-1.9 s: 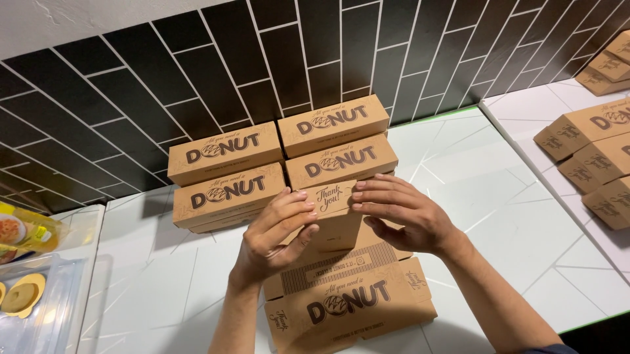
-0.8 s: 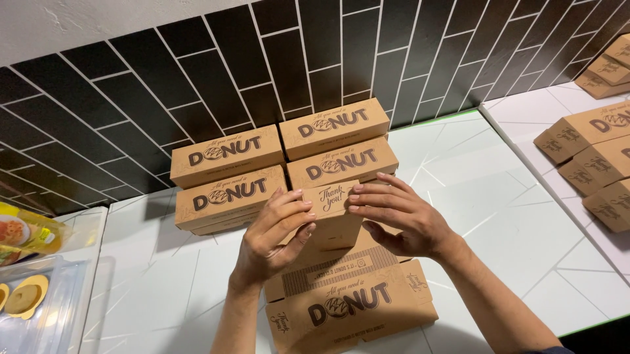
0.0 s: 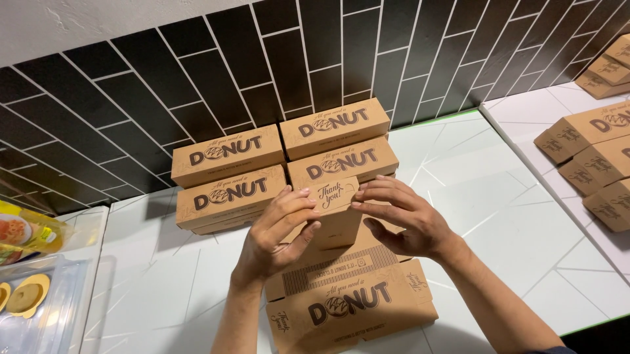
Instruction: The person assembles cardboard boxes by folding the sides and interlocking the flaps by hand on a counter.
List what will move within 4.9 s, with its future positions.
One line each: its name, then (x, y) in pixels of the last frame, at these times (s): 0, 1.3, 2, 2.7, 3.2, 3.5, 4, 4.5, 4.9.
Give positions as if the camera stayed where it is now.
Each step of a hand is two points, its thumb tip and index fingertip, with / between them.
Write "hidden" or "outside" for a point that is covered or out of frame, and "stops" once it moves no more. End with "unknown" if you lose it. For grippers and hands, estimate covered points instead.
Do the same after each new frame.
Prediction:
folded cardboard donut box: (332, 211) (322, 215) (326, 206) (323, 216) (323, 212) (322, 214) (323, 214) (321, 221) (326, 235)
left hand: (320, 226)/(321, 216) (281, 240)/(265, 207) (293, 222)/(283, 203) (308, 250)/(286, 227) (305, 227)/(296, 208) (304, 229)/(288, 210) (285, 232)/(268, 211) (291, 246)/(269, 225) (274, 254)/(269, 243)
right hand: (364, 221)/(353, 209) (352, 225)/(340, 206) (354, 223)/(352, 194) (356, 233)/(364, 204) (333, 225)/(335, 200) (338, 216)/(348, 192) (355, 212)/(367, 188) (364, 226)/(374, 193) (386, 223)/(387, 213)

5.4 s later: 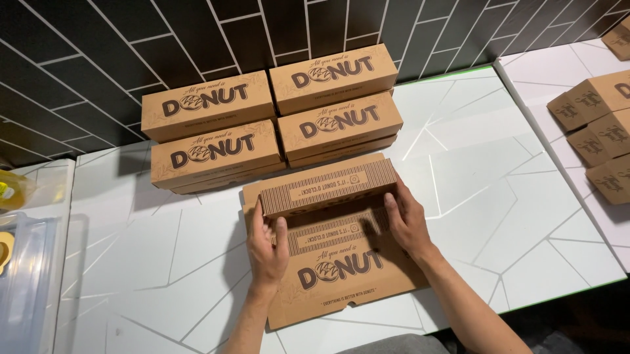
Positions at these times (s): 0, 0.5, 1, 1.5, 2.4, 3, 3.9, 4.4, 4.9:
folded cardboard donut box: (329, 190) (313, 228) (314, 234) (304, 229) (308, 204) (317, 198) (328, 203) (334, 216) (339, 216)
left hand: (280, 222)/(264, 201) (297, 219)/(295, 187) (299, 258)/(295, 233) (280, 246)/(279, 238) (244, 217)/(227, 196) (349, 212)/(332, 185) (294, 229)/(297, 179) (325, 224)/(324, 212) (314, 238)/(337, 213)
right hand: (387, 195)/(388, 169) (327, 257)/(326, 242) (356, 263)/(359, 239) (339, 243)/(336, 215) (346, 211)/(337, 186) (359, 203)/(381, 159) (336, 223)/(342, 201) (360, 222)/(341, 195) (365, 221)/(352, 210)

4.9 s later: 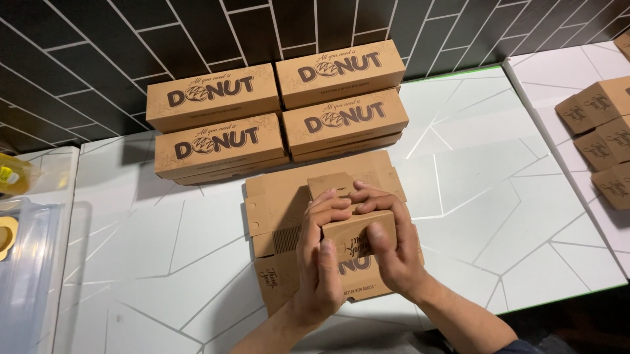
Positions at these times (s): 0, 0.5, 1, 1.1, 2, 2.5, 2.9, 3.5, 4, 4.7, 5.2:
folded cardboard donut box: (349, 218) (351, 216) (350, 213) (349, 214) (343, 215) (361, 194) (346, 189) (329, 163) (330, 178) (330, 187) (335, 174)
left hand: (324, 241)/(347, 216) (341, 250)/(350, 221) (358, 246)/(349, 224) (339, 234)/(349, 220) (256, 216)/(276, 220) (288, 221)/(279, 177) (282, 229)/(247, 173) (259, 196)/(245, 178) (275, 204)/(254, 177) (274, 212)/(268, 203) (282, 213)/(268, 203)
right hand: (377, 224)/(362, 213) (360, 240)/(362, 216) (359, 244)/(360, 217) (379, 226)/(359, 215) (369, 230)/(362, 194) (371, 213)/(378, 213) (411, 197)/(432, 157) (397, 189)/(418, 150) (392, 185)/(399, 146) (364, 193)/(383, 167) (394, 187)/(408, 164)

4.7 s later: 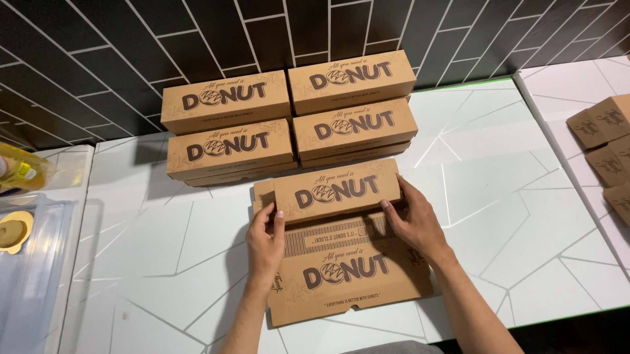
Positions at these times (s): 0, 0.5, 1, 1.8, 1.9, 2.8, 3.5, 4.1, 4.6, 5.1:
folded cardboard donut box: (337, 192) (343, 179) (369, 109) (367, 109) (367, 109) (361, 108) stops
flat cardboard donut box blank: (340, 237) (340, 237) (340, 237) (340, 237) (340, 237) (347, 230) (346, 223) (351, 228) (352, 227) (368, 174)
left hand: (281, 214)/(275, 205) (289, 215)/(275, 205) (303, 148)/(293, 130) (305, 146)/(300, 131) (305, 146)/(301, 134) (305, 255)/(301, 231) (334, 311)/(335, 275) (302, 325)/(318, 298) (284, 334)/(285, 285) (233, 223)/(251, 213)
right hand: (371, 199)/(390, 173) (400, 194)/(415, 171) (427, 121)/(442, 101) (418, 120)/(430, 102) (418, 120)/(430, 102) (401, 208)/(402, 183) (377, 304)/(358, 259) (410, 283)/(395, 268) (429, 265)/(421, 248) (453, 188)/(445, 174)

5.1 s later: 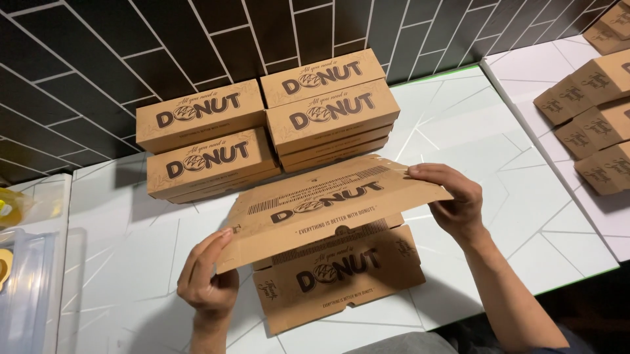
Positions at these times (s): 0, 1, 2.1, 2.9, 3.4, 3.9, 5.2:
flat cardboard donut box blank: (323, 197) (319, 207) (330, 212) (325, 223) (318, 206) (332, 250) (327, 247)
flat cardboard donut box blank: (331, 244) (331, 244) (324, 271) (328, 272) (322, 260) (320, 243) (301, 183)
left hand: (213, 247)/(229, 235) (177, 245)/(176, 250) (341, 301)/(318, 261) (307, 272)/(278, 253) (242, 245)/(237, 229) (248, 272)/(233, 247) (257, 271)/(257, 273)
right hand: (425, 188)/(417, 175) (425, 177)/(428, 166) (432, 187)/(430, 176) (404, 225)/(395, 218) (408, 216)/(399, 206) (438, 266)/(429, 238) (419, 179)/(418, 177)

